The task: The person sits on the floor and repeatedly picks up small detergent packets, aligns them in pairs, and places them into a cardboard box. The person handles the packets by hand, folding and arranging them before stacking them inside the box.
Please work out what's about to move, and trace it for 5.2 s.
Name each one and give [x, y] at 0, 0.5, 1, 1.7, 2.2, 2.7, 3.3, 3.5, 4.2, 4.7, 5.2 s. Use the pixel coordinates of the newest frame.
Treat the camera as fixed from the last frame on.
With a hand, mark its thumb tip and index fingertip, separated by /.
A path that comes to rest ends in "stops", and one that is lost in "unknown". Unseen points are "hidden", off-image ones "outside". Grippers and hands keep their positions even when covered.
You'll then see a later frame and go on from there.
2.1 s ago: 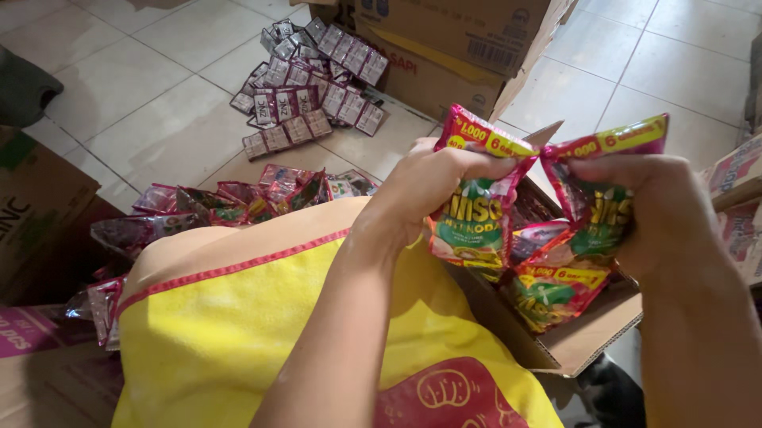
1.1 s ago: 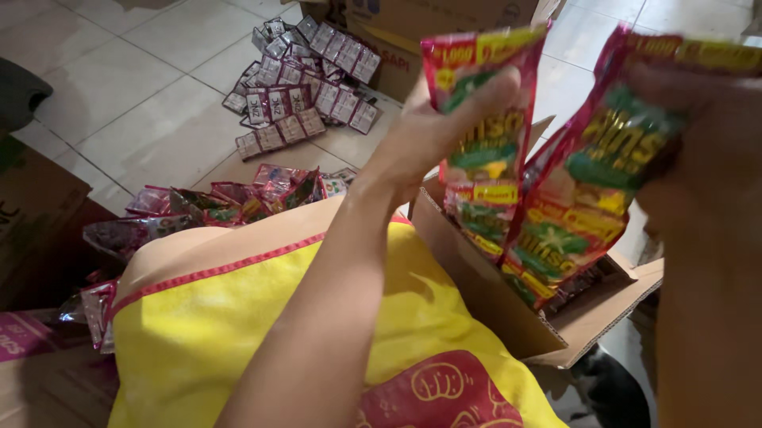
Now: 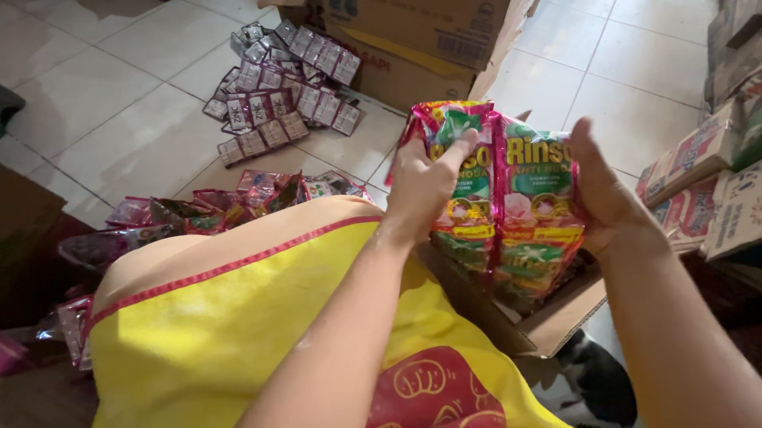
strip of pink Rinso detergent sachets: [500, 202] [512, 193] [510, 178] [256, 171] [246, 333] [271, 304] [251, 334] [248, 330] [258, 336] [260, 347] [264, 360]
left hand: [475, 135]/[468, 150] [501, 160]/[488, 140] [489, 153]/[488, 118] [166, 101]/[167, 89] [167, 229]/[192, 227] [248, 282]/[110, 295] [237, 351]/[253, 324] [253, 379]/[240, 331] outside/[229, 353] [244, 356]/[216, 283] [246, 387]/[256, 322]
right hand: [571, 121]/[516, 143] [519, 169]/[528, 149] [520, 164]/[527, 141] [359, 305]/[345, 258] [386, 280]/[352, 265] [300, 322]/[345, 238] [290, 316]/[281, 277] [276, 395]/[263, 314] [290, 315]/[277, 306] [269, 347]/[241, 294] [275, 371]/[246, 316]

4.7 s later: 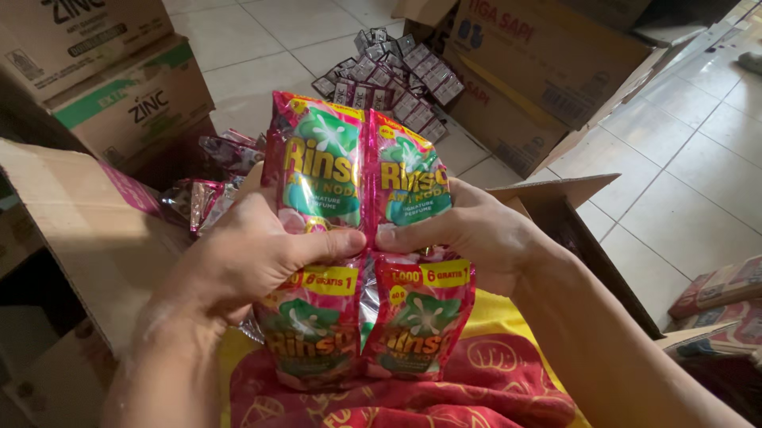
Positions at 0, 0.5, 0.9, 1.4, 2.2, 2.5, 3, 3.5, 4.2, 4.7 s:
strip of pink Rinso detergent sachets: [367, 238] [368, 247] [343, 261] [358, 253] [352, 255] [354, 255] [355, 256] [353, 253] [358, 244] [359, 246]
left hand: [360, 235]/[344, 183] [360, 254]/[359, 225] [303, 165]/[325, 164] [338, 184]/[342, 164] [346, 144]/[342, 151] [350, 153]/[343, 152] [361, 167]/[357, 165] [354, 161]/[344, 182] [343, 188]/[337, 165] [367, 196]/[366, 160]
right hand: [384, 233]/[364, 195] [384, 250]/[361, 213] [357, 276]/[348, 217] [356, 206]/[362, 148] [366, 206]/[363, 173] [367, 215]/[369, 183] [385, 232]/[376, 183] [380, 230]/[383, 203] [395, 209]/[406, 199] [382, 248]/[394, 206]

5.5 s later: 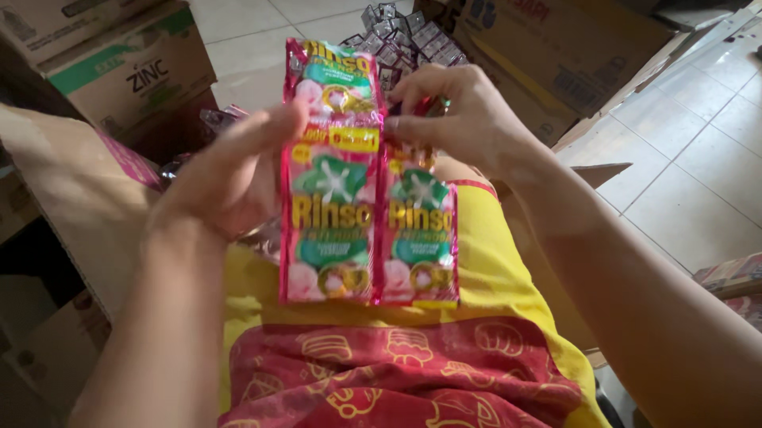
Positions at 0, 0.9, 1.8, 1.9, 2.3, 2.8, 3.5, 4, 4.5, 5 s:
strip of pink Rinso detergent sachets: [367, 178] [362, 185] [376, 209] [376, 207] [364, 207] [370, 213] [371, 220] [352, 220] stops
left hand: [299, 121]/[344, 122] [350, 155]/[339, 104] [364, 131]/[363, 133] [371, 136]/[365, 140] [353, 124]/[350, 127] [387, 164]/[372, 125] [368, 155]/[372, 146] [363, 146]/[364, 143] [356, 153]/[328, 133] [370, 157]/[368, 146]
right hand: [393, 129]/[411, 125] [382, 224]/[360, 199] [394, 178]/[394, 160] [393, 176]/[386, 151] [370, 176]/[368, 148] [385, 209]/[396, 186] [394, 187]/[392, 164] [376, 225]/[378, 193] [390, 190]/[378, 172] [371, 224]/[365, 204]

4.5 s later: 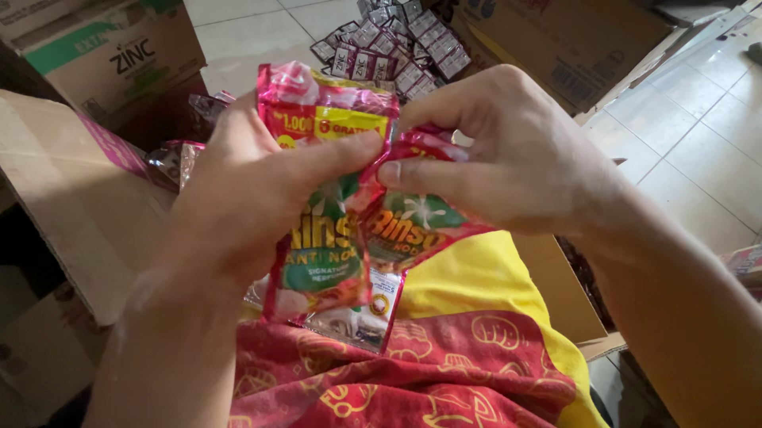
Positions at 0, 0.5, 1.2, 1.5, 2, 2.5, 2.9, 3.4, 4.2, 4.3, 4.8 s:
strip of pink Rinso detergent sachets: [355, 208] [356, 208] [365, 215] [345, 198] [338, 197] [347, 213] [354, 210] [350, 210] [363, 227] [364, 220] [347, 228]
left hand: [364, 140]/[333, 119] [379, 146]/[376, 134] [378, 190]/[328, 148] [357, 148]/[362, 110] [359, 146]/[361, 122] [379, 184]/[378, 164] [380, 145]/[370, 151] [373, 160]/[372, 157] [384, 145]/[388, 148] [382, 142]/[382, 144] [381, 157]/[382, 145]
right hand: [397, 181]/[385, 162] [378, 216]/[371, 194] [415, 195]/[415, 181] [347, 266]/[386, 75] [357, 217]/[362, 166] [383, 224]/[389, 193] [383, 199]/[367, 169] [386, 196]/[393, 191] [401, 185]/[410, 191] [401, 190]/[401, 180] [387, 210]/[389, 205]

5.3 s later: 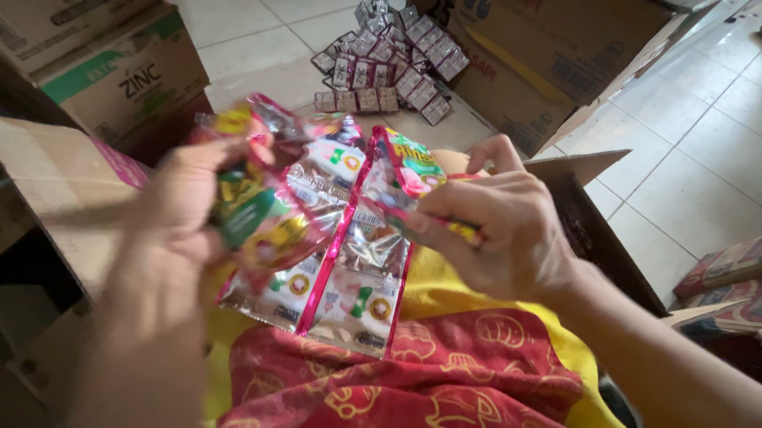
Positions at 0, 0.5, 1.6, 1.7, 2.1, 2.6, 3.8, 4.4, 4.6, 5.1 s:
strip of pink Rinso detergent sachets: [333, 226] [339, 225] [349, 203] [341, 196] [341, 205] [360, 198] [371, 197] [381, 216] [379, 215] [379, 207]
left hand: [297, 120]/[301, 128] [236, 173]/[197, 89] [339, 130]/[349, 92] [344, 124]/[359, 104] [352, 151]/[352, 92] [341, 145]/[367, 87] [375, 47]/[362, 67] [386, 88]/[379, 111] [388, 81]/[368, 109] [383, 108]/[379, 107]
right hand: [410, 212]/[421, 220] [377, 240]/[408, 263] [362, 209]/[402, 71] [360, 203]/[382, 79] [368, 213]/[355, 182] [426, 206]/[345, 156] [389, 94]/[398, 96] [390, 148]/[397, 123] [389, 147]/[385, 102] [382, 163]/[424, 53]

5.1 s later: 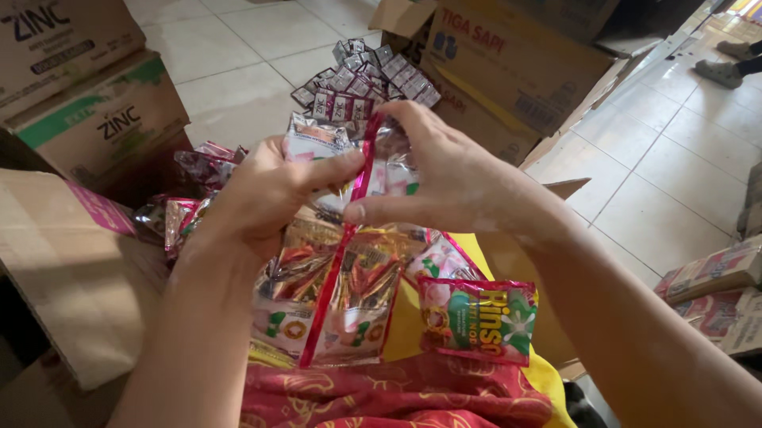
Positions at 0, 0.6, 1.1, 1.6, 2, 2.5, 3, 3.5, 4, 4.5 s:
strip of pink Rinso detergent sachets: [355, 250] [355, 252] [354, 241] [349, 247] [352, 249] [363, 243] [335, 240] [327, 237] [325, 233] [342, 253]
left hand: [355, 160]/[353, 157] [353, 152]/[346, 164] [349, 192]/[351, 161] [339, 170]/[340, 151] [346, 165]/[335, 162] [317, 191]/[296, 182] [337, 216]/[322, 208] [319, 182]/[325, 175] [314, 159]/[311, 164] [329, 255]/[312, 184]
right hand: [356, 209]/[393, 108] [352, 198]/[355, 162] [361, 180]/[380, 95] [345, 218]/[347, 201] [345, 199]/[345, 168] [392, 129]/[409, 136] [327, 238]/[360, 151] [327, 251]/[326, 217] [335, 275]/[340, 244] [368, 267]/[383, 229]

